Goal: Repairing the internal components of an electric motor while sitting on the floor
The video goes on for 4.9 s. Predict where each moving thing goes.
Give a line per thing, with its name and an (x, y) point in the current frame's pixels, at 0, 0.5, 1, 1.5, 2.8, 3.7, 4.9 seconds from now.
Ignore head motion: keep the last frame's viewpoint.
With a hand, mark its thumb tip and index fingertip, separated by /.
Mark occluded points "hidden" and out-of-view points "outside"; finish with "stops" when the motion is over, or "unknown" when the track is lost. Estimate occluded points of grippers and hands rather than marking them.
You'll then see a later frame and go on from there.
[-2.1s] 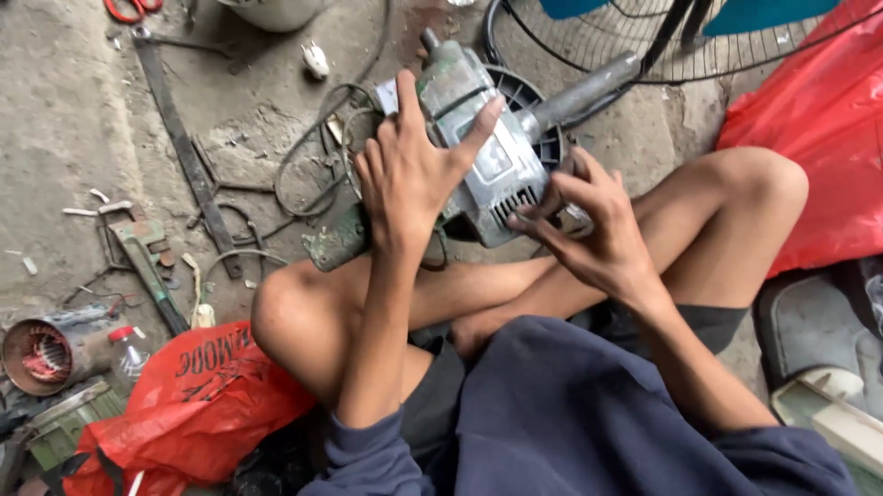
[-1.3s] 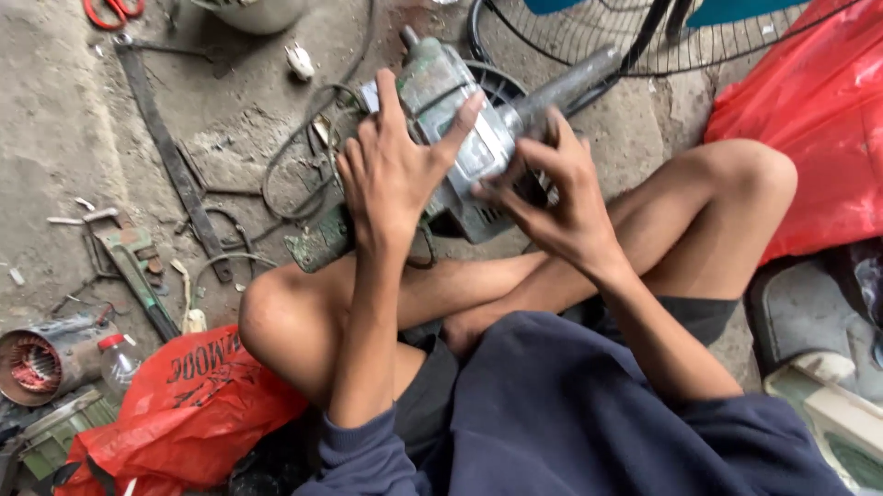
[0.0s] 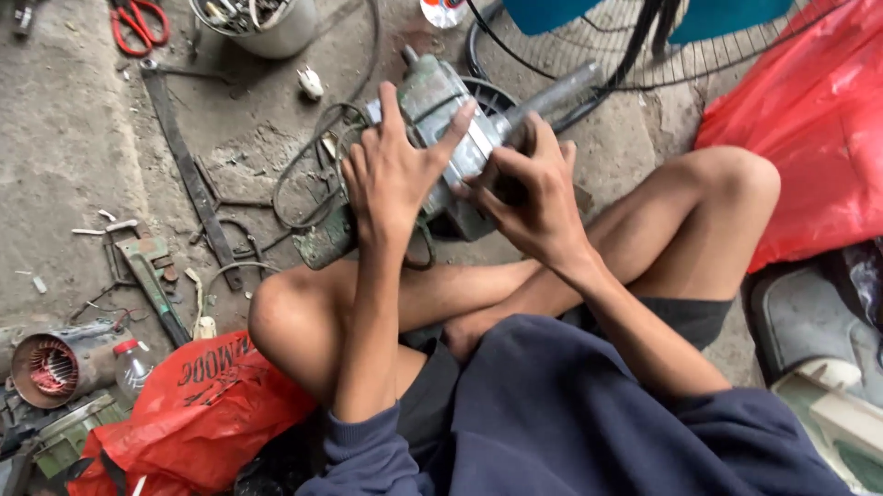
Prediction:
small piece of sandpaper: (470, 182) (490, 216) (491, 175) (484, 159) (486, 160) (472, 150) (530, 162)
left hand: (476, 105)/(391, 90) (474, 95)/(386, 84) (469, 100)/(387, 94) (468, 91)/(390, 92) (463, 91)/(386, 91) (467, 98)/(387, 95) (480, 143)/(402, 72)
right hand: (453, 188)/(492, 191) (476, 222)/(507, 225) (477, 189)/(495, 180) (466, 167)/(497, 167) (474, 170)/(498, 168) (460, 161)/(481, 157) (513, 167)/(526, 167)

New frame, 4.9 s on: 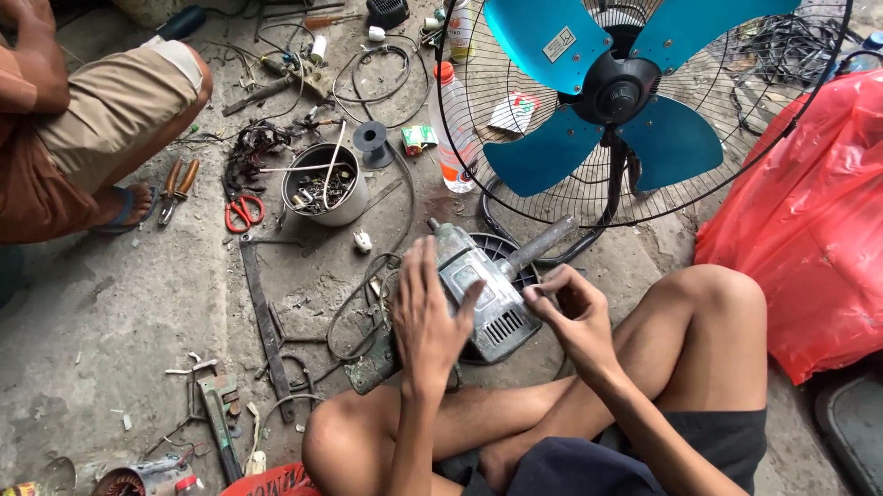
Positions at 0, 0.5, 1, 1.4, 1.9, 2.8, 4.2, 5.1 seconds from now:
small piece of sandpaper: (534, 289) (570, 291) (566, 294) (562, 294) (566, 299) (562, 308) (537, 345) (515, 343)
left hand: (485, 279)/(427, 235) (556, 403)/(533, 341) (529, 368)/(502, 312) (519, 364)/(496, 315) (525, 371)/(504, 322) (536, 373)/(518, 330) (541, 376)/(517, 340) (512, 360)/(508, 343)
right hand: (520, 295)/(531, 294) (563, 298)/(571, 300) (562, 301)/(564, 300) (555, 302)/(546, 290) (560, 308)/(559, 292) (559, 312)/(563, 296) (536, 355)/(539, 331) (522, 354)/(518, 335)

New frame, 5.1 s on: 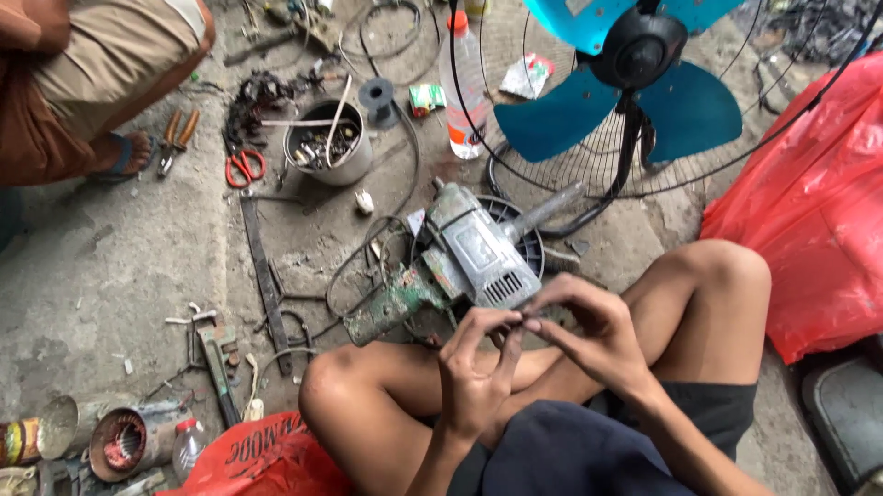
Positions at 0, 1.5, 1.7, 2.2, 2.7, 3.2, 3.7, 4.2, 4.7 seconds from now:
grey and green electric drill: (472, 248) (472, 248) (472, 248) (472, 248) (480, 262) stops
small piece of sandpaper: (526, 318) (542, 321) (541, 326) (556, 281) (532, 289) (533, 301) (524, 292) (535, 306) (524, 287)
left hand: (521, 336)/(518, 318) (538, 340)/(531, 323) (554, 349)/(540, 341) (453, 256)/(443, 250) (520, 227)/(442, 206) (516, 224)/(444, 207) (509, 230)/(443, 209) stops
right hand: (532, 330)/(529, 311) (551, 315)/(550, 308) (547, 325)/(543, 318) (548, 289)/(548, 272) (525, 297)/(529, 286) (525, 304)/(537, 298) (515, 297)/(534, 295) (525, 313)/(543, 312) (516, 292)/(536, 299)

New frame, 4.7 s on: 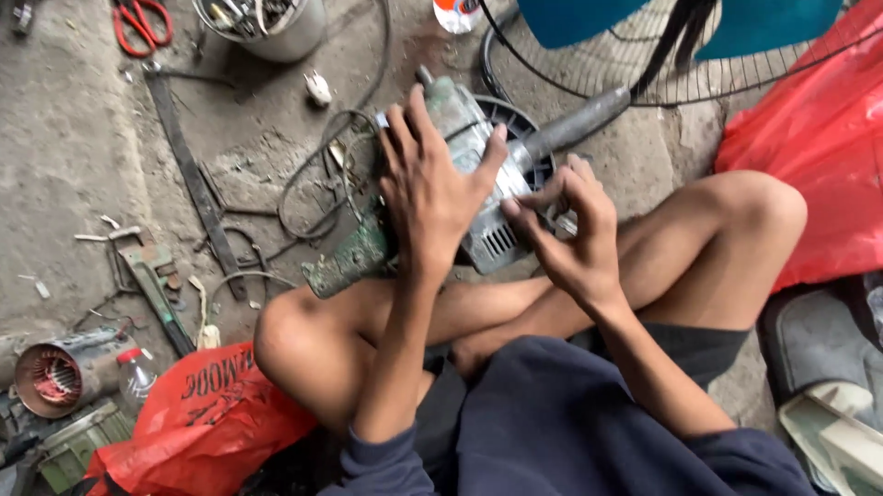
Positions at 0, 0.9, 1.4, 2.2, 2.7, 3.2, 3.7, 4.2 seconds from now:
grey and green electric drill: (466, 172) (449, 174) (447, 159) (449, 161) (439, 158) (442, 162) (443, 162) (434, 153)
small piece of sandpaper: (516, 204) (503, 208) (508, 213) (520, 202) (501, 180) (502, 201) (503, 185) (504, 174)
left hand: (504, 130)/(414, 87) (491, 130)/(413, 94) (484, 113)/(409, 77) (488, 109)/(409, 80) (483, 111)/(405, 76) (488, 108)/(407, 80) (491, 101)/(408, 83) (471, 108)/(395, 75)
right hand: (506, 209)/(528, 218) (488, 209)/(518, 212) (499, 214)/(531, 219) (504, 205)/(532, 211) (489, 182)/(506, 172) (492, 203)/(508, 199) (491, 186)/(505, 181) (494, 178)/(515, 170)

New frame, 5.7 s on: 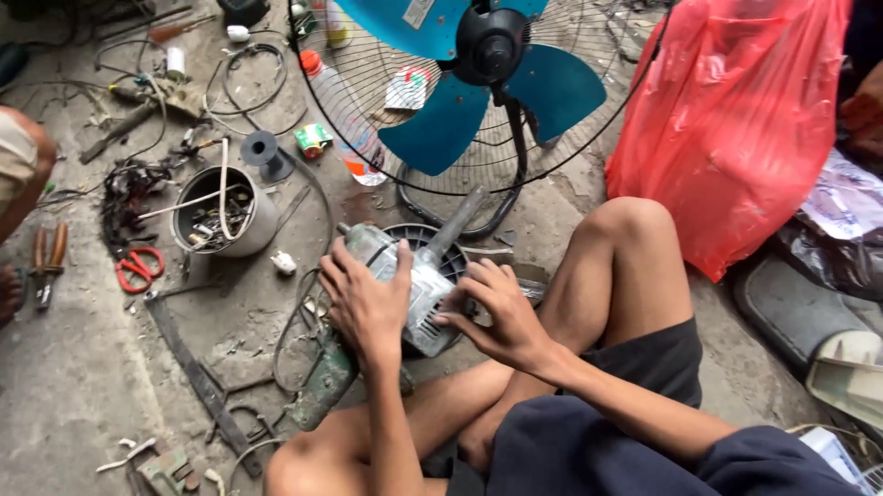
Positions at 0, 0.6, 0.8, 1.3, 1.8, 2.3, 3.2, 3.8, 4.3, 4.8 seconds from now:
small piece of sandpaper: (443, 311) (436, 305) (428, 297) (430, 304) (435, 309) (424, 289) (436, 305) (445, 318) (428, 303) (437, 312)
right hand: (436, 317)/(452, 308) (425, 310)/(444, 299) (420, 302)/(438, 292) (422, 310)/(436, 299) (425, 320)/(441, 304) (416, 295)/(432, 285) (431, 310)/(446, 300) (435, 324)/(452, 314) (419, 309)/(434, 296) (430, 318)/(447, 304)

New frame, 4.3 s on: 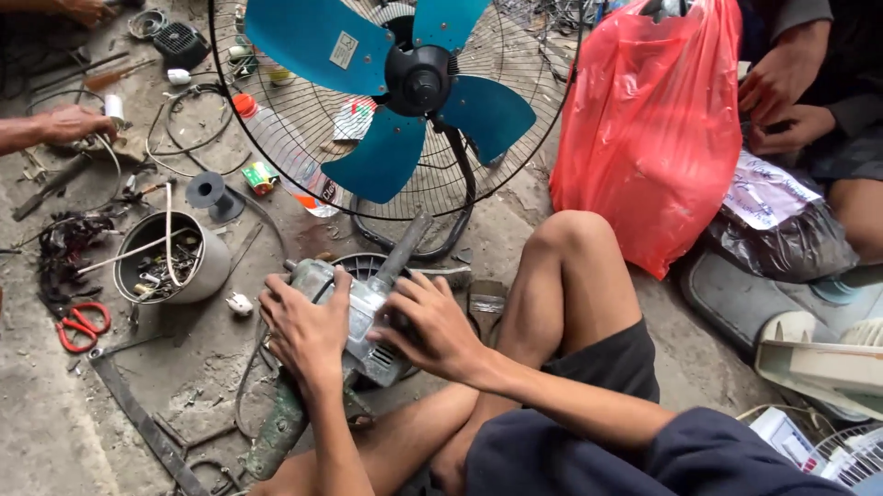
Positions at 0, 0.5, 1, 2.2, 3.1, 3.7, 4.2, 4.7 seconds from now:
small piece of sandpaper: (378, 327) (389, 335) (386, 333) (388, 328) (386, 337) (362, 340) (382, 335) (384, 335)
left hand: (340, 271)/(291, 282) (343, 273)/(290, 283) (346, 273)/(294, 285) (340, 272)/(294, 284) (343, 280)/(285, 292) (339, 277)/(285, 296) (356, 349)/(287, 296) (364, 355)/(313, 297)
right hand: (370, 334)/(384, 319) (381, 342)/(398, 326) (380, 339)/(393, 324) (379, 332)/(394, 323) (380, 340)/(400, 284) (350, 345)/(385, 274) (354, 362)/(385, 271) (368, 359)/(379, 286)

